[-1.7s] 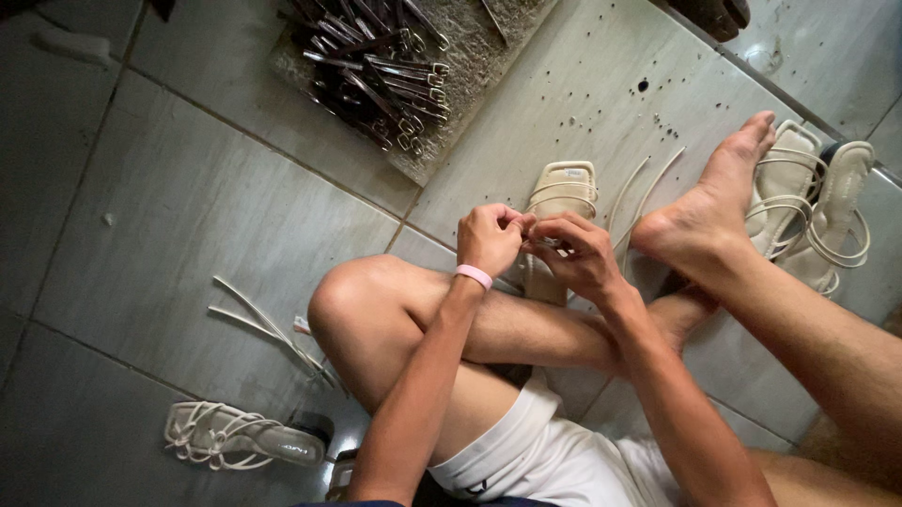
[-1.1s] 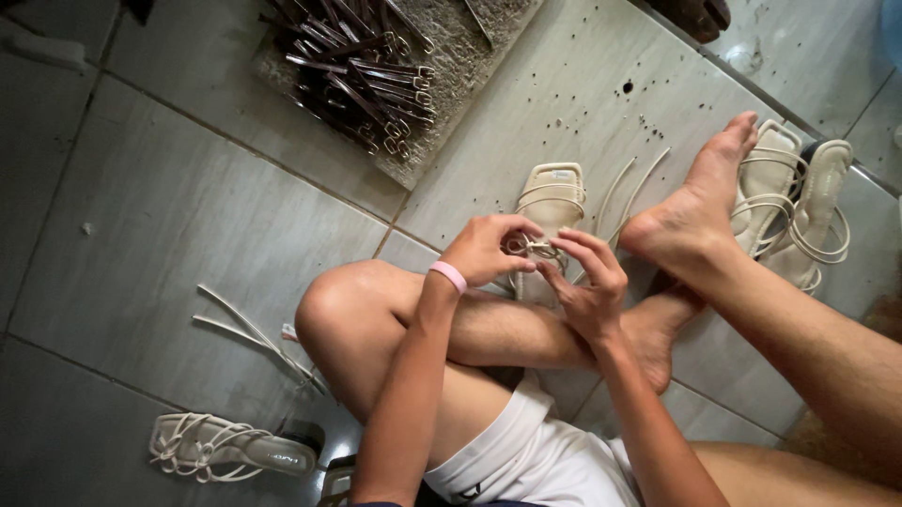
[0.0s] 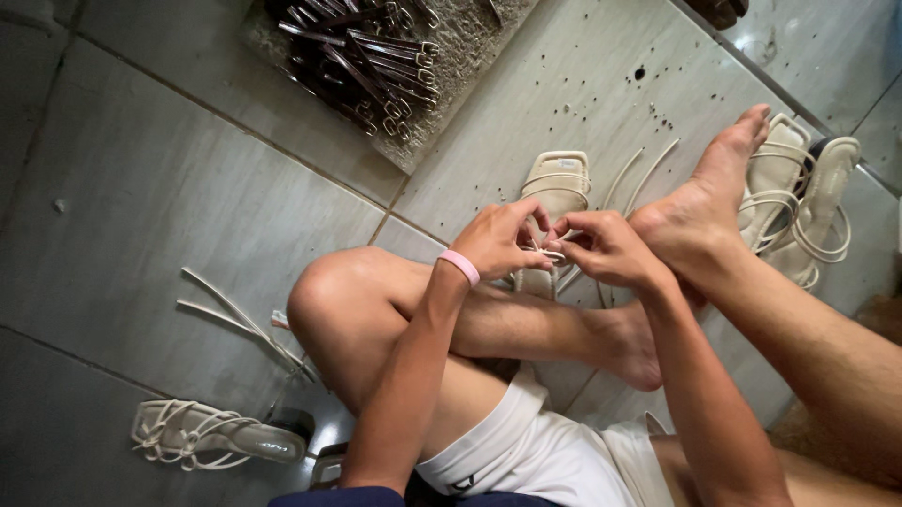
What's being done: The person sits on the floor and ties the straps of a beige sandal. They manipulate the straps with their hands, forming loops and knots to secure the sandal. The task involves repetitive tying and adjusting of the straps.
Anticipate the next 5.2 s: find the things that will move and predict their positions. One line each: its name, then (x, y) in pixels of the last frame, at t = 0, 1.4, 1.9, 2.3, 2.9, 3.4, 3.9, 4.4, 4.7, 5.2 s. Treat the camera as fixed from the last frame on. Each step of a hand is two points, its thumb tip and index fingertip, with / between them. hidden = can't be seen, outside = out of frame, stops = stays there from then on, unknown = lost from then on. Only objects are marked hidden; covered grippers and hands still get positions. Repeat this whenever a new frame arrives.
left hand: (551, 266)/(542, 228) (523, 242)/(517, 243) (525, 263)/(532, 203) (542, 248)/(535, 233) (548, 257)/(540, 230) (547, 263)/(538, 228) (554, 274)/(544, 235) (529, 243)/(525, 219) (528, 242)/(529, 221) (550, 249)/(537, 226)
right hand: (556, 245)/(555, 243) (534, 251)/(540, 240) (552, 264)/(569, 238) (558, 254)/(566, 241) (564, 247)/(555, 231) (559, 244)/(554, 239) (566, 226)/(561, 230) (556, 245)/(540, 236) (551, 255)/(537, 249) (545, 245)/(544, 249)

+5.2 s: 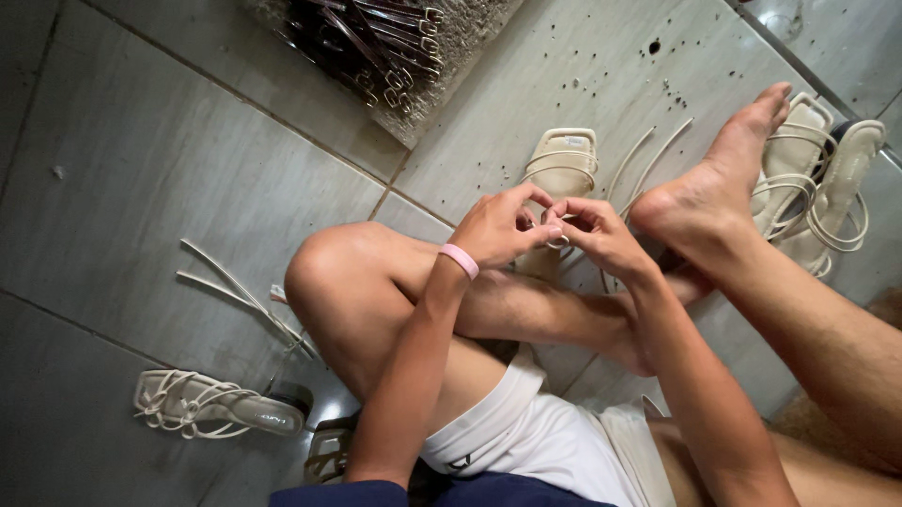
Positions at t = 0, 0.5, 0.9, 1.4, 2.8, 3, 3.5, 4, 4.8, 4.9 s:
beige square-toe strappy sandal: (555, 194) (558, 193) (558, 194) (558, 198) (565, 196) (564, 191) (559, 188) (565, 176) stops
left hand: (558, 232)/(545, 207) (557, 233)/(544, 208) (555, 224)/(542, 184) (528, 236)/(527, 219) (544, 223)/(524, 189) (541, 204)/(529, 195) (541, 203)/(534, 196) (529, 180)/(519, 183) (534, 177)/(528, 179) (536, 182)/(528, 184)
right hand: (552, 227)/(551, 232) (556, 218)/(553, 223) (569, 208)/(559, 209) (567, 241)/(577, 223) (561, 224)/(564, 211) (550, 231)/(562, 208) (539, 219)/(548, 207) (529, 209)/(538, 200) (529, 224)/(544, 203) (532, 217)/(546, 201)

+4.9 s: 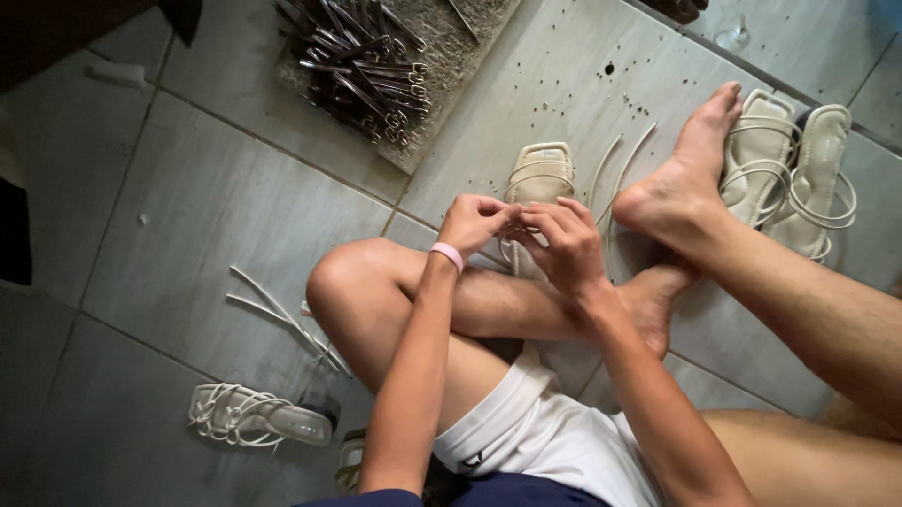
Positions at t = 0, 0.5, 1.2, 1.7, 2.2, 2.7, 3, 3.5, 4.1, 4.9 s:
beige square-toe strappy sandal: (537, 197) (539, 194) (546, 205) (554, 206) (555, 202) (552, 200) (555, 202) (553, 208) (551, 208) (543, 212)
thin beige strap cord: hidden hidden hidden hidden hidden hidden hidden hidden (583, 253) (619, 243)
left hand: (520, 209)/(516, 214) (511, 194)/(502, 206) (509, 216)/(499, 201) (541, 218)/(546, 210) (549, 222)/(548, 207) (542, 221)/(542, 202) (545, 219)/(546, 210) (546, 218)/(540, 186) (544, 186)/(534, 164) (532, 190)/(526, 178)
right hand: (516, 234)/(524, 218) (511, 219)/(517, 214) (567, 245)/(581, 213) (572, 229)/(580, 207) (577, 225)/(583, 204) (571, 217)/(577, 203) (570, 214)/(574, 205) (581, 223)/(581, 202) (588, 234)/(606, 235) (634, 241)/(632, 238)

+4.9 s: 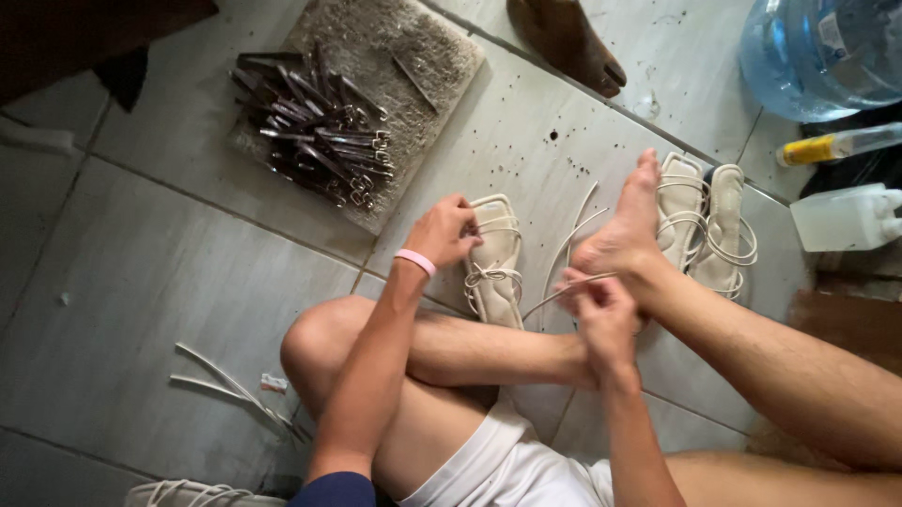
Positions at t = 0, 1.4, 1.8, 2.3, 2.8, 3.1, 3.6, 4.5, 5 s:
beige square-toe strappy sandal: (493, 261) (507, 284) stops
thin beige strap cord: (567, 286) (515, 260) (498, 246) (490, 225) (484, 226) (490, 224) (504, 233) (497, 230) (496, 216)
left hand: (481, 242)/(474, 230) (506, 241)/(501, 244) (484, 206)/(480, 212) (503, 246)/(497, 227) (497, 240)/(492, 222) (502, 244)/(498, 230) (509, 259)/(488, 215) (496, 252)/(500, 243) (499, 254)/(502, 247)
right hand: (579, 283)/(578, 281) (514, 269)/(514, 264) (539, 299)/(536, 295) (523, 284)/(516, 274) (517, 290)/(507, 275) (518, 286)/(506, 275) (508, 260)/(513, 239) (506, 258)/(503, 234) (496, 226)/(494, 228)

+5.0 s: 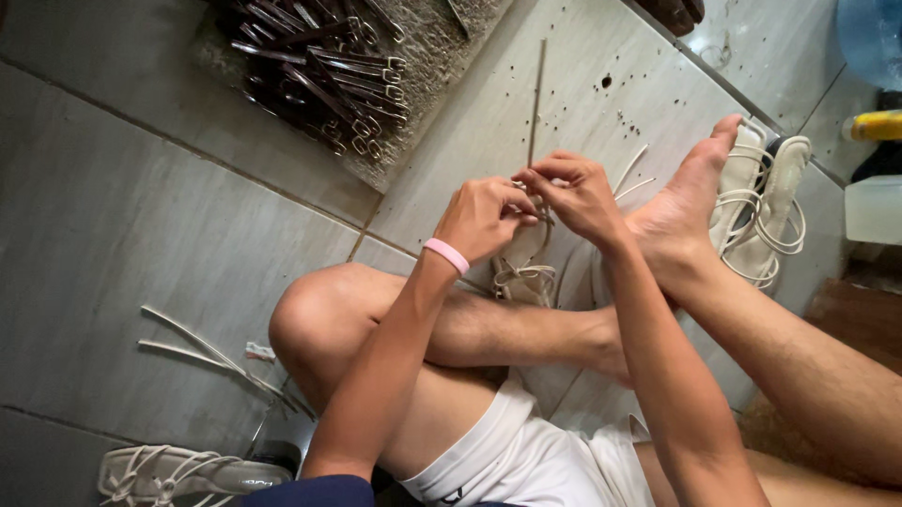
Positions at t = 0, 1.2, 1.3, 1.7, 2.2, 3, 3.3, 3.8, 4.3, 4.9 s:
thin beige strap cord: (531, 166) (555, 256) (557, 270) (557, 268) (571, 241) (538, 238) (535, 238) (536, 233) (523, 235) (544, 247)
left hand: (530, 216)/(534, 208) (529, 207)/(526, 207) (530, 207)/(525, 209) (536, 221)/(531, 217) (534, 217)/(532, 218) (536, 221)/(526, 220) stops
right hand: (528, 178)/(524, 177) (566, 261)/(551, 259) (559, 283)/(551, 268) (588, 345)/(582, 332) (568, 281)/(574, 270) (514, 269)/(508, 251) (507, 263)/(506, 252) (517, 250)/(519, 238) (539, 238)/(540, 226) (555, 254)/(560, 252)

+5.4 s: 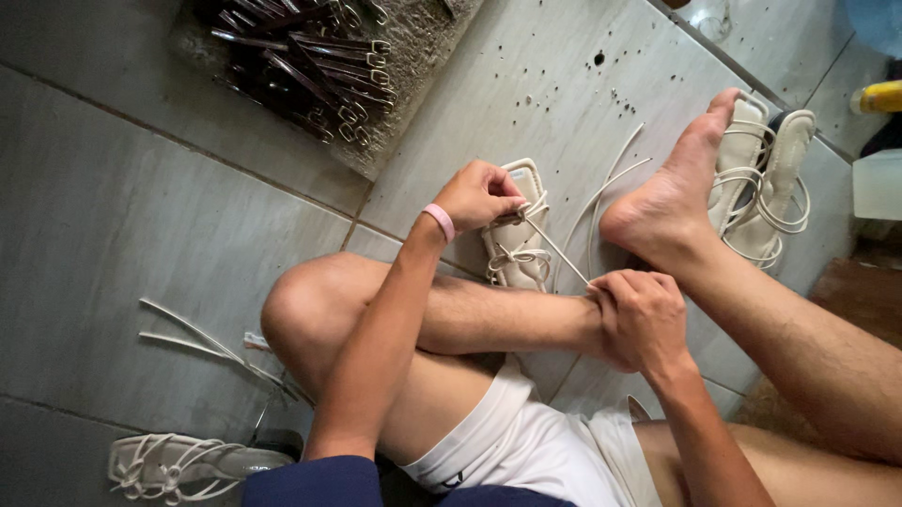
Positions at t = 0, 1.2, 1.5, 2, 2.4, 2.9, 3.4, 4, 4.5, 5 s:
thin beige strap cord: (555, 248) (538, 235) (540, 227) (548, 221) (545, 219) (549, 230) (557, 224) (574, 226) (584, 227) (575, 224)
left hand: (523, 202)/(520, 205) (523, 227)/(520, 187) (523, 219)/(513, 188) (526, 214)/(527, 190) (521, 207)/(525, 191) (523, 217)/(521, 197) (526, 212)/(521, 192) (524, 210)/(520, 196) (517, 211)/(525, 193) (526, 219)/(515, 198)
right hand: (594, 292)/(596, 287) (546, 248)/(548, 232) (549, 242)/(548, 224) (552, 228)/(551, 212) (549, 224)/(548, 213) (553, 236)/(557, 222) (586, 248)/(575, 244) (591, 222)/(616, 195) (588, 220)/(582, 209) (613, 205)/(630, 183)

